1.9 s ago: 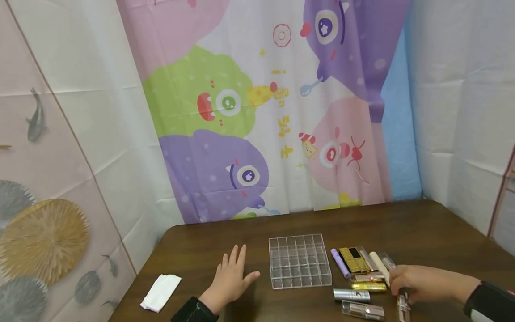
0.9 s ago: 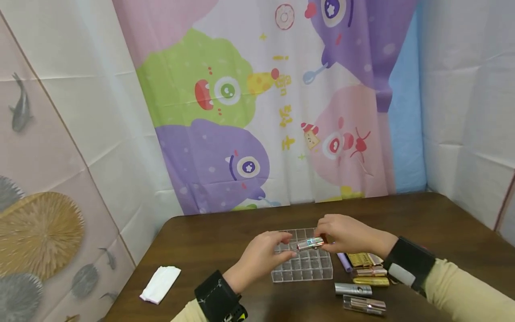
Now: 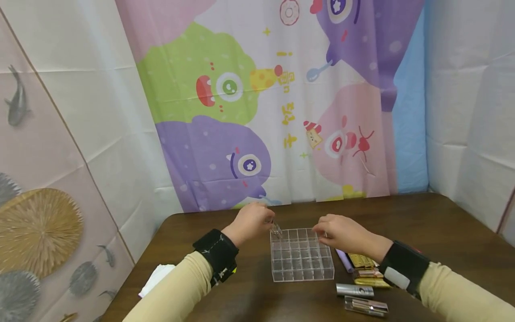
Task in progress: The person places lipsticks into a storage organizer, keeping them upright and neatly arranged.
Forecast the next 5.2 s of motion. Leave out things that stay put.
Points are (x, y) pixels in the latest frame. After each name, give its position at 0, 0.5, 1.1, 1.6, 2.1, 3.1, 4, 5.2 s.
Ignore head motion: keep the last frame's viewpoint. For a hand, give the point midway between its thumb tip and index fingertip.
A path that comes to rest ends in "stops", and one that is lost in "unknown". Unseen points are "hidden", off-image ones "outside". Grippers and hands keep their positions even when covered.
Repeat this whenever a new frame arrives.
clear-cased lipstick: (399, 261) (399, 261) (399, 261) (399, 252) (367, 250) (295, 244) (289, 229) (291, 223)
left hand: (268, 220) (270, 224) (271, 216) (256, 226) (259, 228) (285, 244) (283, 222) (275, 219)
right hand: (310, 233) (318, 235) (365, 237) (398, 259) unknown

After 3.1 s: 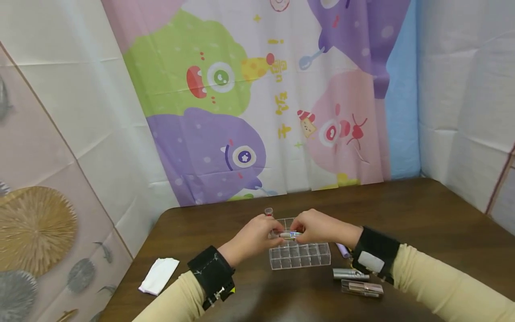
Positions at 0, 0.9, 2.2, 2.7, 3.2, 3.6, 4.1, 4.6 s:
clear-cased lipstick: (288, 235) (283, 220) (287, 213) stops
cream lipstick tube: hidden hidden hidden (329, 233) (283, 225) (294, 208) (298, 212) (300, 220)
left hand: (280, 234) (278, 213) (270, 210) (297, 222) (281, 212) (289, 196) (289, 197) (292, 206)
right hand: (293, 233) (326, 236) unknown

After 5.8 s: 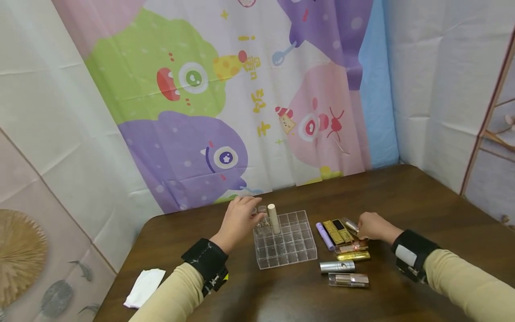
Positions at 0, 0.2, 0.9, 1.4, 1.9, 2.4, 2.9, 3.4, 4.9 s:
clear-cased lipstick: (352, 227) (349, 219) (295, 226) (283, 213) (286, 217) (286, 211) stops
clear-cased rose-gold lipstick: (352, 248) (352, 248) (352, 248) (352, 248) (352, 248) (353, 247) (350, 238) (326, 223) (293, 200)
left hand: (262, 205) (264, 207) (287, 225) (277, 202) (282, 208) (283, 198) (285, 209) (298, 221) (292, 191)
right hand: (356, 230) (351, 223) (303, 224) (327, 218) (349, 224) (357, 242) (355, 236) (333, 223) (337, 220)

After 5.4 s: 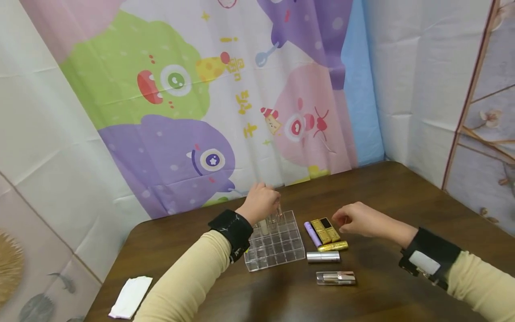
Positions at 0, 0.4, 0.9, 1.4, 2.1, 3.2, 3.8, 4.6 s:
clear-cased lipstick: (336, 278) (336, 278) (336, 278) (335, 273) (304, 263) (289, 199) (287, 202) (290, 210)
left hand: (276, 200) (278, 203) (245, 205) (232, 234) (281, 256) (288, 192) (287, 194) (287, 203)
right hand: (330, 223) (330, 224) (335, 240) (343, 273) (313, 263) (327, 261) (351, 261) (351, 262)

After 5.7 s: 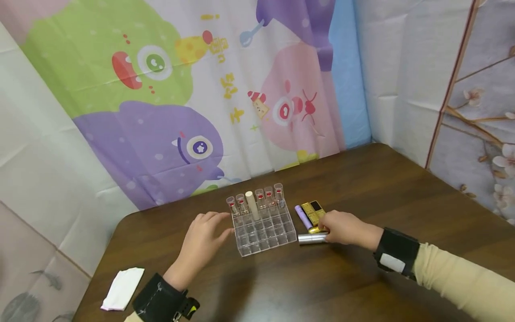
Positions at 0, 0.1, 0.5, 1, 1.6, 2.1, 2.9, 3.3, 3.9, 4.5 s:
silver lipstick tube: (314, 238) (314, 238) (313, 238) (294, 252) (249, 256) (233, 215) stops
left hand: (230, 220) (227, 226) (226, 236) (259, 248) (249, 243) (232, 201) (234, 200) (233, 204) (231, 208) (230, 209)
right hand: (318, 233) (318, 233) (318, 236) (300, 249) (286, 250) (291, 252) (298, 250) (298, 251) (299, 251) (323, 225)

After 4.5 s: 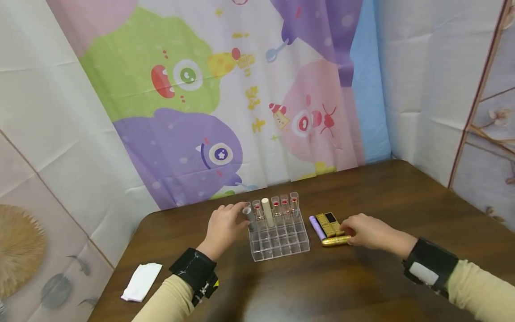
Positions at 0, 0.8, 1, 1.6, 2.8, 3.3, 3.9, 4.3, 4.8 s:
round gold lipstick tube: (337, 241) (334, 240) (332, 239) (303, 247) (259, 222) (259, 226) (257, 230) (258, 232) hidden
black and gold square lipstick: (334, 223) (334, 223) (334, 223) (334, 223) (334, 223) (334, 223) (331, 226) (335, 223) (308, 224)
left hand: (246, 212) (246, 222) (255, 225) (289, 243) (253, 213) (258, 216) (260, 222) (260, 224) (277, 219)
right hand: (336, 235) (339, 240) (337, 238) (310, 247) (316, 227) (325, 224) (322, 227) (334, 220) (310, 221)

